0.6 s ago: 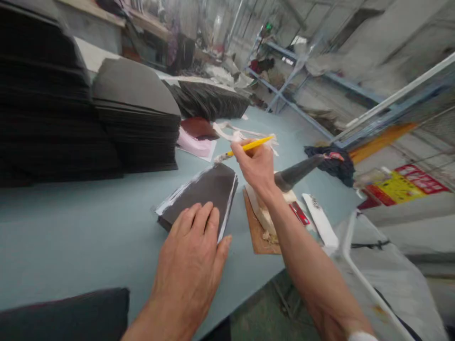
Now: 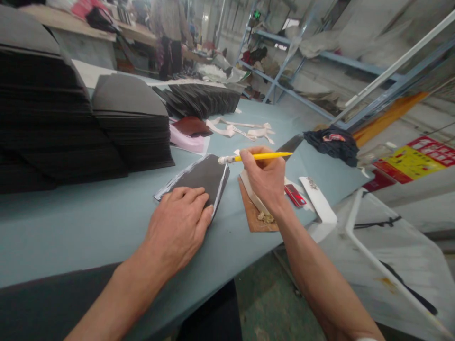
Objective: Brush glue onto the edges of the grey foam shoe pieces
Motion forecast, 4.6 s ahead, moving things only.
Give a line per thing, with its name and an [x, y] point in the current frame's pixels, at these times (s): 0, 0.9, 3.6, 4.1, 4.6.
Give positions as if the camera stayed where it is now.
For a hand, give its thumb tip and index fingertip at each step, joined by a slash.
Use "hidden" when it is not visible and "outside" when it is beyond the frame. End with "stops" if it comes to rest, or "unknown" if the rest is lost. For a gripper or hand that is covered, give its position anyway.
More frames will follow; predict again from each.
yellow-handled glue brush: [255, 156] [274, 220] [191, 321] outside [106, 303]
grey foam shoe piece: [199, 183] [204, 184] hidden hidden outside
left hand: [211, 207]/[210, 200] [205, 218]/[201, 197] unknown
right hand: [240, 150]/[241, 159] [265, 210]/[263, 220] outside outside [67, 333]/outside

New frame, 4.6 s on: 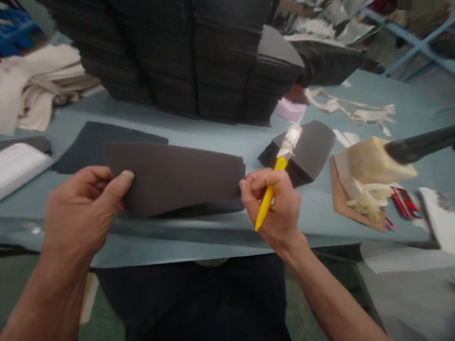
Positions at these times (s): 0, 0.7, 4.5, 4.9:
yellow-handled glue brush: [277, 174] [265, 176] [260, 185] [260, 186]
grey foam shoe piece: [178, 177] [194, 182] [198, 189] [197, 189]
left hand: [127, 176]/[121, 187] [153, 176]/[145, 165] [162, 180]/[164, 173] [166, 179]/[168, 172]
right hand: [243, 184]/[252, 194] [242, 185]/[252, 187] [248, 201]/[245, 205] [245, 201]/[245, 204]

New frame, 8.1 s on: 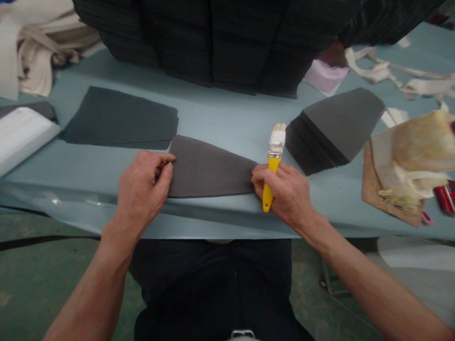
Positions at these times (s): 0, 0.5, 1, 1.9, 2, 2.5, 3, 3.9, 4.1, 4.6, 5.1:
yellow-handled glue brush: [273, 167] [270, 167] [268, 167] [251, 159] [252, 161] [240, 167] [240, 167] [242, 170] stops
grey foam shoe piece: [210, 170] [211, 172] [214, 169] [205, 166] [206, 168] [207, 168] [210, 168] [208, 166] [207, 169] [198, 170] [198, 170]
dark charcoal shoe panel: [119, 119] [119, 119] [119, 119] [119, 119] [119, 119] [119, 119] [119, 119] [119, 119] [119, 119] [120, 118] [112, 99]
left hand: [169, 166]/[174, 160] [170, 165]/[174, 161] [205, 171]/[206, 166] [210, 170]/[210, 164] [209, 170]/[210, 164] [207, 168]/[209, 157] [217, 174]/[207, 145] [221, 184]/[208, 148] [215, 174]/[207, 144] [154, 133]/[150, 130] [101, 103]/[110, 109]
right hand: [258, 178]/[256, 183] [257, 177]/[251, 181] [257, 176]/[252, 180] [232, 172]/[228, 177] [233, 172]/[229, 176] [222, 181]/[224, 175] [217, 187]/[224, 173] [217, 192]/[224, 176] [218, 192]/[223, 176] stops

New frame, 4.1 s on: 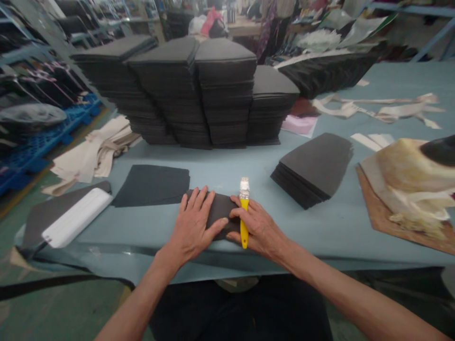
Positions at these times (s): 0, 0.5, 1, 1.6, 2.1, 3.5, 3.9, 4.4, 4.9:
yellow-handled glue brush: [245, 212] [243, 211] [245, 212] [223, 208] [233, 204] [268, 206] [276, 210] [275, 212] [277, 214]
dark charcoal shoe panel: [152, 186] [153, 185] [149, 176] [170, 217] [183, 219] [212, 219] stops
left hand: [222, 218]/[213, 193] [175, 191]/[172, 187] [144, 182]/[148, 182] [187, 224]/[188, 216] [187, 231]/[182, 218] [182, 241]/[180, 227] stops
right hand: [227, 235]/[229, 219] [228, 235]/[229, 219] [229, 234]/[230, 218] [192, 228]/[208, 215] [215, 207]/[221, 207] [251, 212]/[257, 212] [258, 215]/[264, 215] [256, 217]/[264, 217] [258, 220]/[265, 220]

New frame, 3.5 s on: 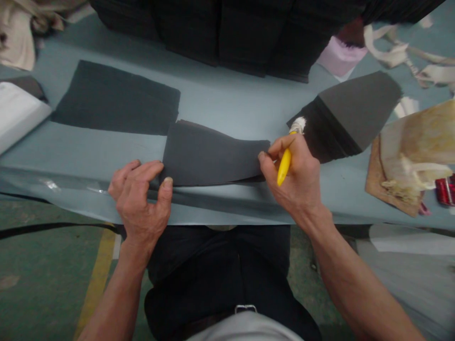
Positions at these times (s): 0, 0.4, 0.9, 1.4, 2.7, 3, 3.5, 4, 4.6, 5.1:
yellow-handled glue brush: [290, 150] [297, 156] [292, 160] [293, 162] [294, 165] [293, 161] [295, 160] [295, 160] [294, 168] [342, 218]
dark charcoal shoe panel: [212, 157] [208, 156] [205, 155] [207, 156] [208, 164] [208, 163] [209, 159] [209, 157] [194, 159] [194, 159]
right hand: [263, 156]/[272, 156] [270, 161]/[278, 161] [265, 163]/[275, 165] [266, 167]/[275, 168] [256, 182]/[270, 174] [256, 178]/[269, 172] [255, 181]/[270, 172] [255, 180]/[270, 172] [258, 186]/[268, 179] [323, 223]/[319, 221]

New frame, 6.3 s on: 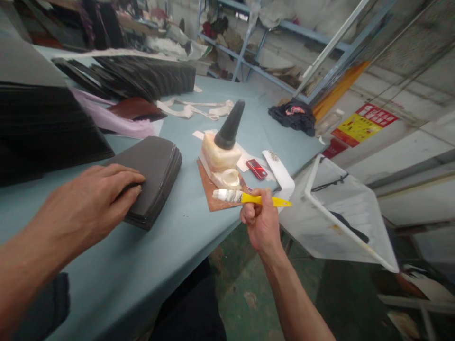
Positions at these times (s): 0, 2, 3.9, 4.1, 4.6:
yellow-handled glue brush: [251, 198] hidden [264, 169] [264, 169] [259, 181]

